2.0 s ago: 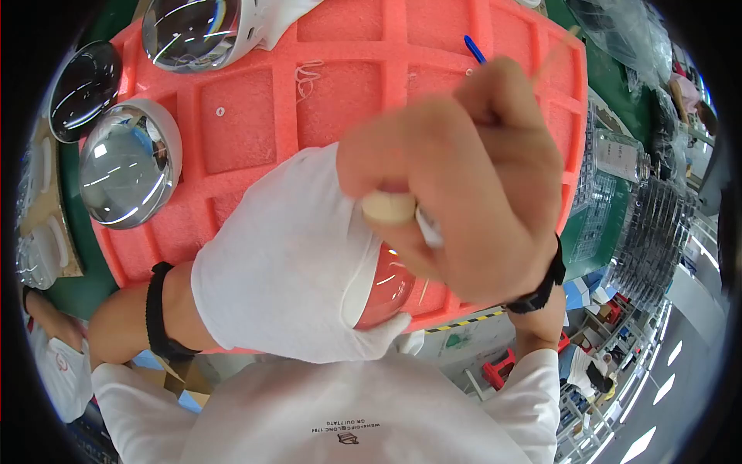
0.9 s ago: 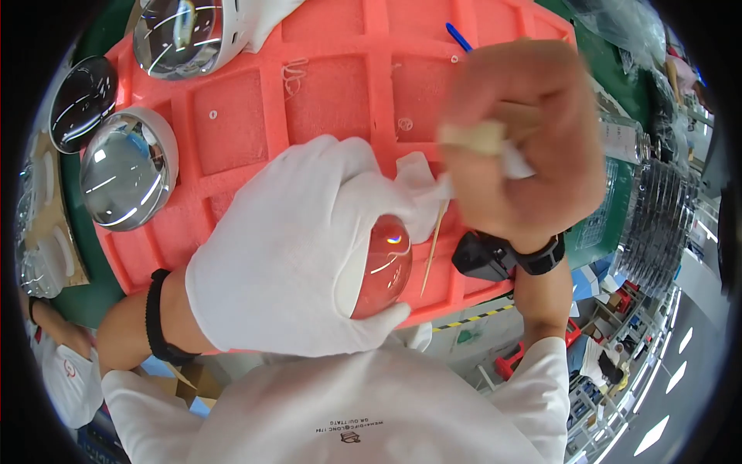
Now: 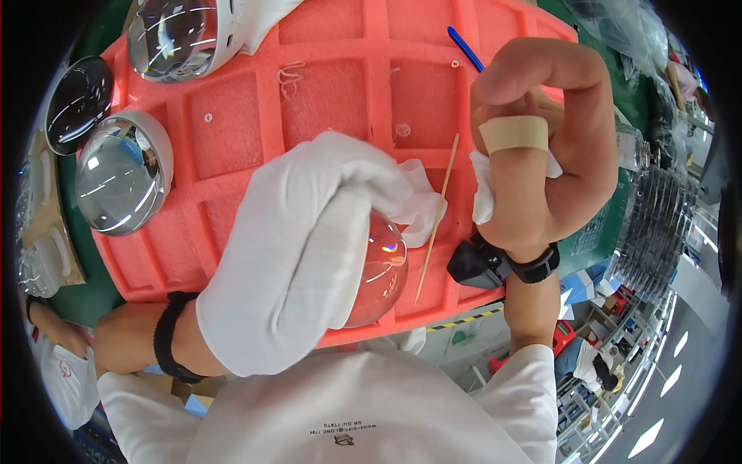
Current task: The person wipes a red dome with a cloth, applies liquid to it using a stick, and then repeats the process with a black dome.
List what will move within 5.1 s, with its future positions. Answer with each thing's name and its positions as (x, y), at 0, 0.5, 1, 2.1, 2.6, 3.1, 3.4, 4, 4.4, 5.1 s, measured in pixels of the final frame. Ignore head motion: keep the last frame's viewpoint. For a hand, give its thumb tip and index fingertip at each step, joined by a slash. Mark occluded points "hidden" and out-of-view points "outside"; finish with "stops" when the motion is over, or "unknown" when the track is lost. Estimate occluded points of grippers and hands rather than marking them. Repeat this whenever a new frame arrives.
white and clear dome: (362, 267) (356, 264) (360, 253) (345, 296) (354, 283) (364, 268) (369, 268) (393, 278) (397, 281) (387, 265)
small white wiping cloth: (485, 188) (492, 173) (468, 161) hidden hidden (451, 272) (399, 305) (398, 322) (400, 323) (389, 311)
thin wooden stick: hidden hidden hidden (489, 65) (479, 102) hidden hidden hidden hidden hidden
left hand: (357, 199)/(402, 204) (332, 263)/(396, 206) (350, 267)/(403, 194) (372, 296)/(374, 227) (362, 283)/(363, 229) (361, 302)/(396, 212) (372, 298)/(394, 208) (376, 315)/(384, 216) (378, 315)/(392, 220) (378, 296)/(393, 213)
right hand: (519, 123)/(512, 76) (546, 80)/(558, 51) (494, 92)/(492, 32) (365, 227)/(328, 185) (353, 287)/(304, 263) (445, 272)/(445, 256) (406, 306)/(410, 298) (429, 326)/(419, 320) (456, 320)/(424, 319) (426, 306)/(412, 308)

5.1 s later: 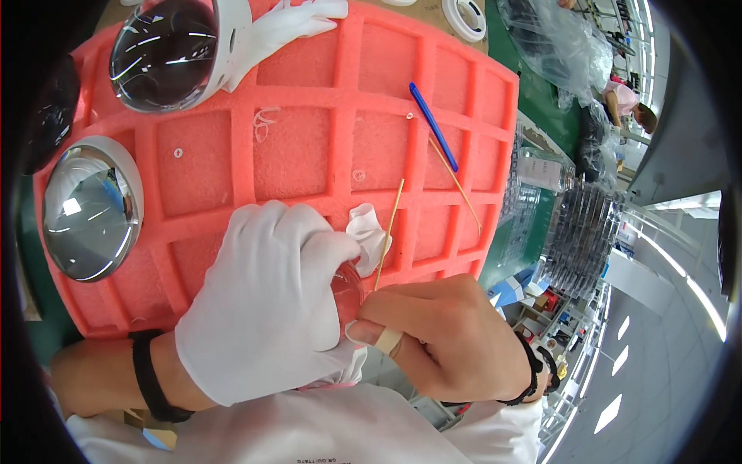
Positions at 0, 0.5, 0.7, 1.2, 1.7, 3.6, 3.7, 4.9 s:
white and clear dome: (344, 296) (339, 295) (339, 297) (323, 290) (323, 292) (319, 279) (318, 279) (311, 270)
left hand: (335, 322)/(352, 253) (331, 320)/(351, 253) (330, 321)/(355, 259) (320, 313)/(348, 252) (321, 311)/(349, 255) (329, 326)/(355, 278) (332, 328)/(356, 280) (319, 296)/(342, 262)
right hand: (384, 328)/(373, 332) (378, 328)/(371, 333) (369, 326)/(370, 334) (368, 325)/(359, 326) (365, 311)/(359, 316) (356, 323)/(365, 345) (356, 321)/(366, 346) (552, 175)/(556, 170)

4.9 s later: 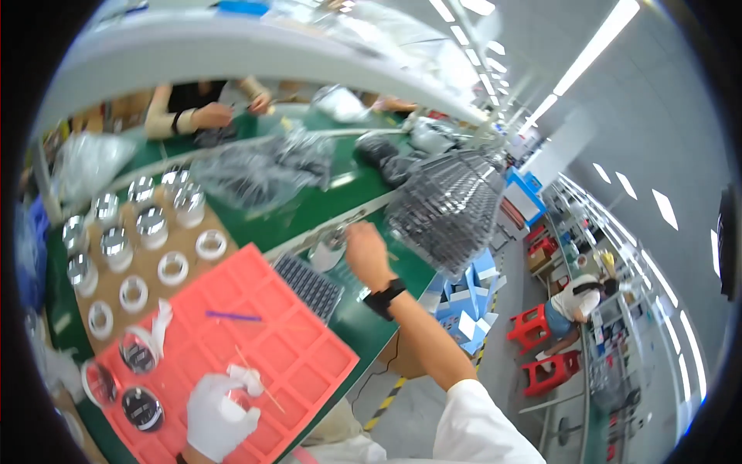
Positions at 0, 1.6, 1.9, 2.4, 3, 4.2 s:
white and clear dome: (236, 401) hidden hidden (233, 399) (241, 406) (255, 411)
thin wooden stick: hidden (380, 240) (384, 246) (396, 248) hidden hidden
left hand: (255, 413)/(242, 390) (235, 398)/(231, 380) (237, 400)/(235, 383) (249, 409)/(236, 386) (259, 422)/(240, 391) (266, 426)/(258, 400)
right hand: (352, 240)/(351, 234) (343, 241)/(342, 238) (343, 243)/(345, 239) (350, 242)/(348, 241) (355, 238)/(355, 235) (266, 419)/(283, 430)

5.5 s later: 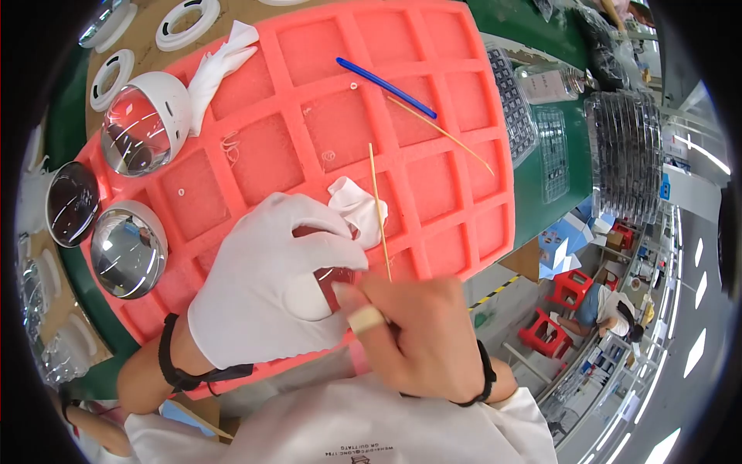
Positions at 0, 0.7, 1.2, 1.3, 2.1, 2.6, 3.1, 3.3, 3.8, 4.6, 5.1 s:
white and clear dome: (322, 290) (315, 288) (311, 303) (314, 289) (322, 291) (328, 293) (334, 278) (337, 277) (330, 285) hidden hidden
thin wooden stick: hidden (399, 40) (363, 70) (378, 43) (456, 70) (487, 49) (495, 58) (473, 69) (472, 89) (261, 80) (267, 78)
left hand: (338, 305)/(349, 263) (338, 310)/(329, 231) (333, 307)/(330, 226) (346, 312)/(333, 225) (331, 308)/(326, 233) (344, 304)/(328, 238) (332, 276)/(312, 222) (334, 281)/(317, 222) (339, 280)/(318, 229) (292, 255)/(263, 225) (299, 249)/(247, 241)
right hand: (352, 301)/(369, 320) (296, 217)/(292, 197) (300, 239)/(268, 231) (303, 232)/(271, 223) (355, 251)/(352, 233) (387, 220)/(378, 216) (371, 201)/(388, 228) (344, 191)/(360, 213) (334, 212)/(362, 241) (227, 219)/(249, 212) (218, 215)/(238, 198)

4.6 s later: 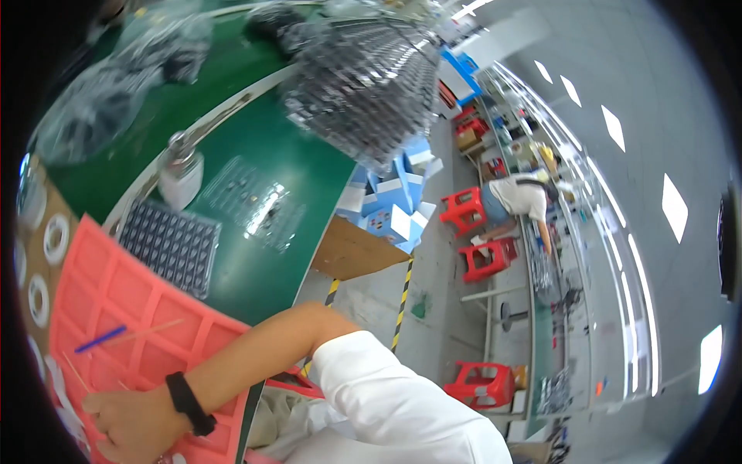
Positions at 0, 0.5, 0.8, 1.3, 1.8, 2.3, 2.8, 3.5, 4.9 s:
white and clear dome: hidden hidden hidden hidden outside outside outside outside (174, 460)
thin wooden stick: (77, 374) (76, 371) (76, 369) (87, 392) (87, 380) (87, 367) (99, 385) (86, 354) (110, 377)
left hand: (171, 448)/(144, 444) (169, 443)/(149, 455) (170, 448)/(147, 454) (173, 447)/(139, 434) (197, 456)/(167, 431) (195, 461)/(157, 445) outside/(163, 445) (157, 458)/(151, 443) outside/(147, 436)
right hand: (131, 452)/(133, 443) (126, 453)/(124, 439) (131, 455)/(130, 442) (136, 459)/(134, 447) (143, 461)/(133, 451) (141, 447)/(135, 445) outside/(149, 463) (122, 419)/(116, 415) (175, 450)/(171, 460)

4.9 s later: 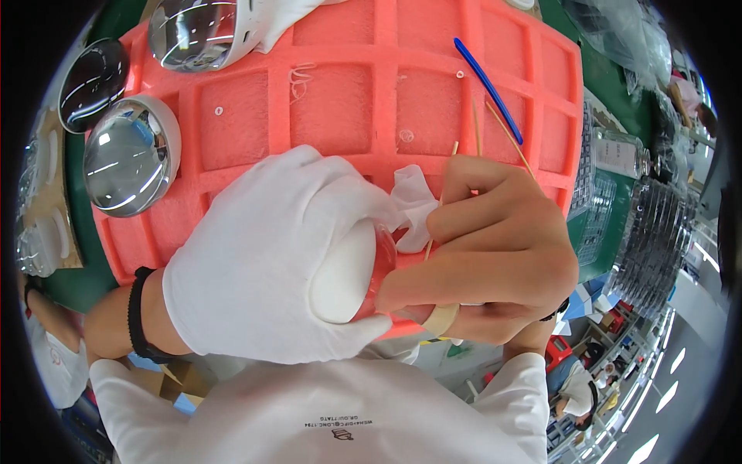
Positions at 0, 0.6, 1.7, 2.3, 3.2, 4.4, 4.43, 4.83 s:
white and clear dome: (354, 273) (359, 274) (333, 268) (326, 234) (318, 188) (310, 246) stops
small white wiping cloth: hidden hidden (383, 312) hidden hidden hidden hidden (343, 311)
thin wooden stick: (478, 131) (488, 126) (470, 288) stops
left hand: (364, 308)/(387, 218) (363, 305)/(388, 223) (351, 324)/(349, 228) (484, 355)/(562, 309) (620, 159)/(628, 138) (298, 320)/(317, 263) (300, 315)/(316, 258) (301, 312)/(304, 277)
right hand: (417, 290)/(396, 295) (413, 314)/(380, 294) (348, 318)/(383, 234) (319, 301)/(348, 214) (341, 267)/(360, 240) (322, 291)/(369, 235) (320, 291)/(367, 233) (310, 299)/(356, 233)

